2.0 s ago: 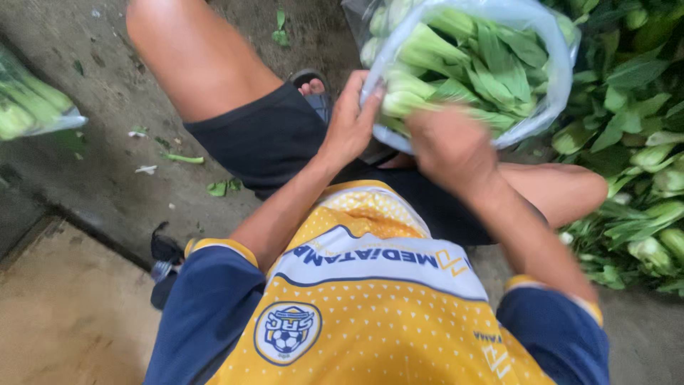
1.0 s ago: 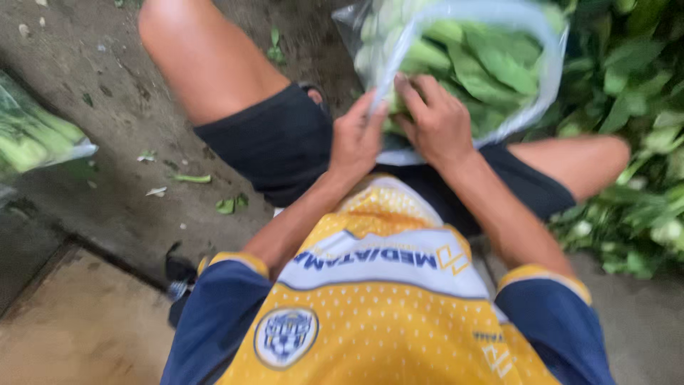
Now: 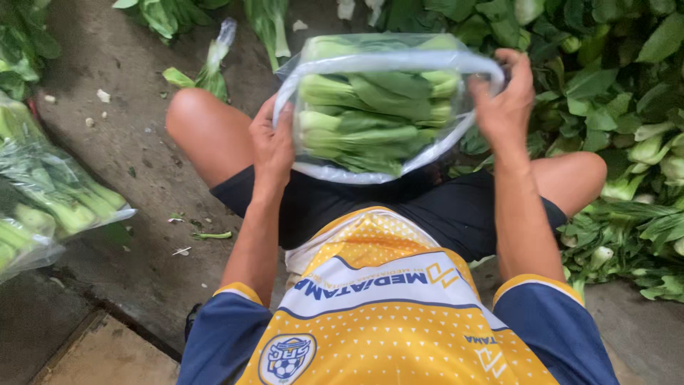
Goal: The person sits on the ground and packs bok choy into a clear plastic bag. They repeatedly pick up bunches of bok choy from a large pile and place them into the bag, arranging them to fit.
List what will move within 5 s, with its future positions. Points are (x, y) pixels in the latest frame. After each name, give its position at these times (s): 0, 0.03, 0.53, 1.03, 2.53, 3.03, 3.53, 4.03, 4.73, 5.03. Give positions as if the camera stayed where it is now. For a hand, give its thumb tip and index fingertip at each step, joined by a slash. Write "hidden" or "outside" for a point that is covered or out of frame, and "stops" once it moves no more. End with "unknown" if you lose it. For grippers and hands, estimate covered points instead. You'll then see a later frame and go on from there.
clear plastic bag: (385, 107) (385, 106) (376, 106) (366, 111) (377, 72) stops
bunch of bok choy: hidden hidden hidden hidden (505, 20) (475, 47) (277, 88) (294, 56) (327, 94) (376, 109)
left hand: (293, 105)/(295, 90) (293, 102)/(295, 87) (277, 97)/(283, 88) (272, 105)/(265, 89) (506, 83)/outside (426, 76)/(418, 31) (239, 93)/(215, 42) (273, 79)/(244, 29) (316, 127)/(297, 57) (327, 144)/(320, 90)
right hand: (482, 80)/(493, 64) (474, 81)/(488, 63) (480, 88)/(485, 92) outside outside outside outside unknown

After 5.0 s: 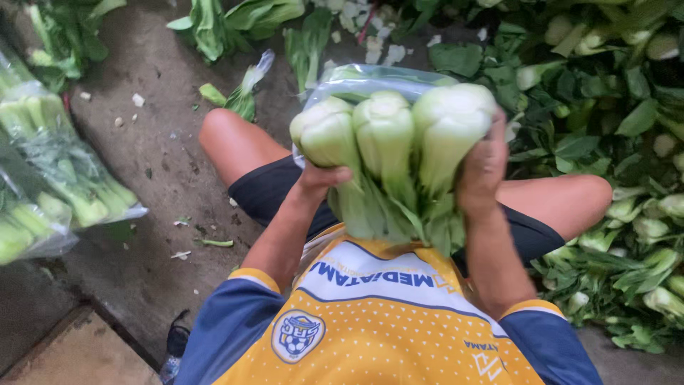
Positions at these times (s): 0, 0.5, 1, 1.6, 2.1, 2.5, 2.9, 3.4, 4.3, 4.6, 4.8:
clear plastic bag: (379, 107) (379, 107) (379, 107) (397, 139) (398, 138) (409, 140) (409, 136) (401, 139) (408, 131) (403, 135) (420, 131)
bunch of bok choy: (390, 155) (394, 173) (360, 184) (389, 148) (391, 157) (374, 160) (386, 145) (348, 132) (360, 125) (399, 145) (401, 145)
left hand: (343, 177)/(341, 131) (369, 181)/(354, 144) (390, 223)/(373, 189) (394, 174)/(394, 101) (417, 166)/(424, 120) (410, 127)/(406, 114) (456, 144)/(462, 114) (386, 189)/(402, 173) (415, 174)/(420, 145) (430, 122)/(430, 88) (451, 123)/(441, 91)
right hand: (497, 149)/(490, 109) (423, 187)/(446, 149) (397, 204)/(409, 168) (481, 137)/(479, 139) (485, 129)/(480, 126) (485, 134)/(485, 130) (485, 132)/(487, 120) (434, 197)/(429, 188) (433, 192)/(427, 195) (466, 197)/(459, 200) (500, 143)/(527, 119)

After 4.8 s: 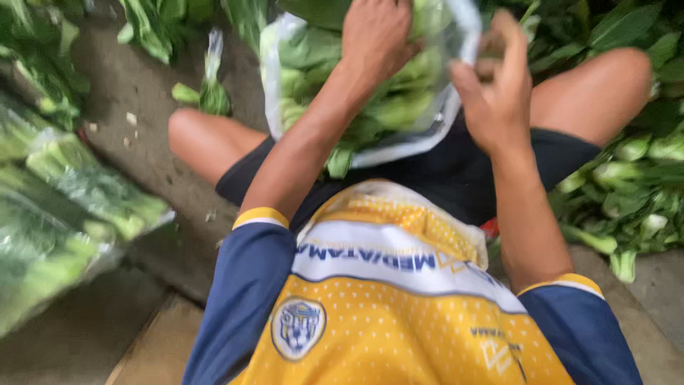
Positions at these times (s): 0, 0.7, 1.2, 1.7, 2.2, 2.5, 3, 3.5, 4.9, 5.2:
clear plastic bag: (369, 77) (374, 73) (348, 71) (350, 69) (314, 72) (336, 67) (312, 66) stops
bunch of bok choy: (379, 91) (371, 86) (361, 79) (361, 79) (306, 82) (351, 70) stops
bunch of bok choy: hidden hidden hidden hidden hidden hidden hidden outside (197, 55) (287, 14)
left hand: (422, 49)/(399, 11) (388, 63)/(394, 26) (220, 103)/(209, 97) (271, 143)/(263, 134) (241, 87)/(192, 69) (213, 68)/(199, 51) (210, 111)/(169, 85) (284, 43)/(244, 14) (190, 77)/(178, 13) (309, 51)/outside
right hand: (454, 68)/(490, 21) (465, 39)/(472, 22) (501, 19)/(502, 30) (336, 154)/(342, 146) (272, 83)/(253, 61) (293, 78)/(292, 45) outside outside outside outside

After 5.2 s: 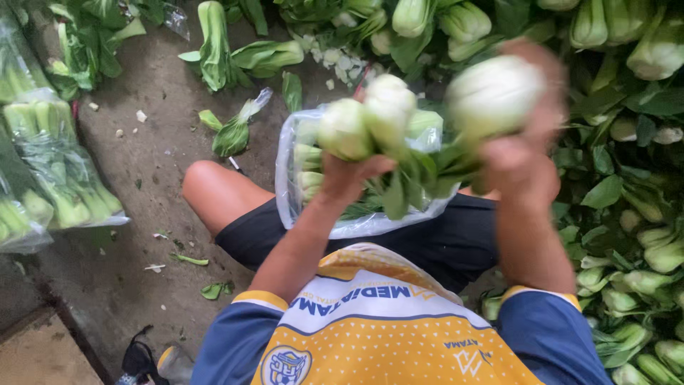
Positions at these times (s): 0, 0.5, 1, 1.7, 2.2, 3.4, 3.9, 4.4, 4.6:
clear plastic bag: (363, 173) (363, 173) (363, 173) (363, 173) (363, 173) hidden (349, 150) (345, 148) (344, 147)
bunch of bok choy: (379, 137) (335, 164) (300, 193) (316, 182) (320, 201) (280, 185) (308, 178) (299, 164) (316, 156)
left hand: (385, 165)/(364, 109) (338, 183)/(346, 160) (315, 208)/(309, 193) (345, 197)/(297, 152) (342, 205)/(337, 182) unknown
right hand: (487, 137)/(514, 59) (364, 173)/(370, 114) outside (410, 172)/(451, 111) (352, 253)/(417, 165) (333, 156)/(315, 115) (342, 134)/(339, 117) (321, 173)/(320, 156) (336, 208)/(322, 196)

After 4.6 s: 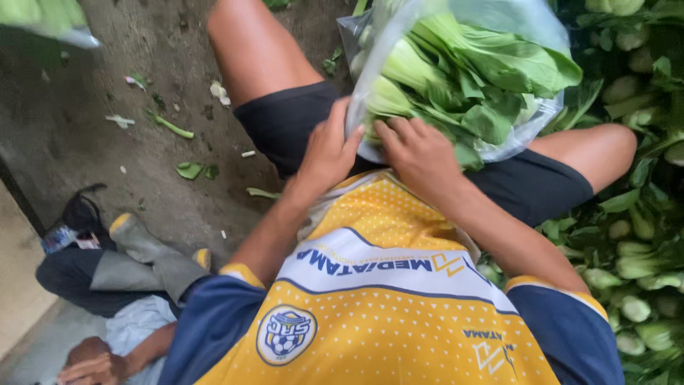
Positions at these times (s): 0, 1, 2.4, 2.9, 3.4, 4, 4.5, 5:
clear plastic bag: (454, 75) (471, 106) (569, 115) stops
bunch of bok choy: (449, 80) (470, 95) (502, 107) outside outside hidden hidden hidden
bunch of bok choy: hidden hidden hidden (640, 82) (542, 57) (475, 120) (467, 44) (459, 74)
left hand: (366, 123)/(354, 89) (372, 143)/(365, 119) (416, 164)/(473, 88) (598, 99)/(670, 42) (550, 93)/outside (475, 149)/(486, 80) (471, 79)/(458, 15) (463, 105)/(450, 62)
right hand: (394, 146)/(385, 126) (375, 149)/(370, 130) unknown

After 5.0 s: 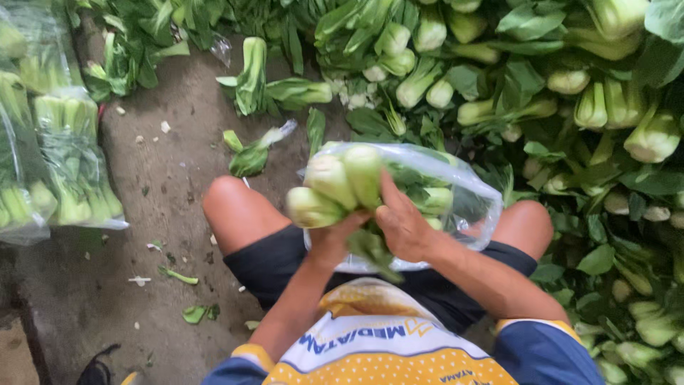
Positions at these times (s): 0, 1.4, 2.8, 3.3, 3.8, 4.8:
clear plastic bag: (408, 203) (408, 203) (435, 208) (438, 208) (428, 207) (426, 208)
bunch of bok choy: (344, 198) (366, 227) (415, 224) (423, 227) (419, 222) (417, 222)
left hand: (364, 216)/(349, 190) (390, 268)/(375, 231) (446, 185)/(440, 169) (463, 186)/(458, 169) (460, 224)/(468, 195) (440, 193)/(449, 181)
right hand: (378, 200)/(369, 153) (405, 249)/(414, 205) (501, 202)/(499, 200) (503, 196)/(501, 188) (488, 231)/(490, 231) (493, 232)/(496, 231)

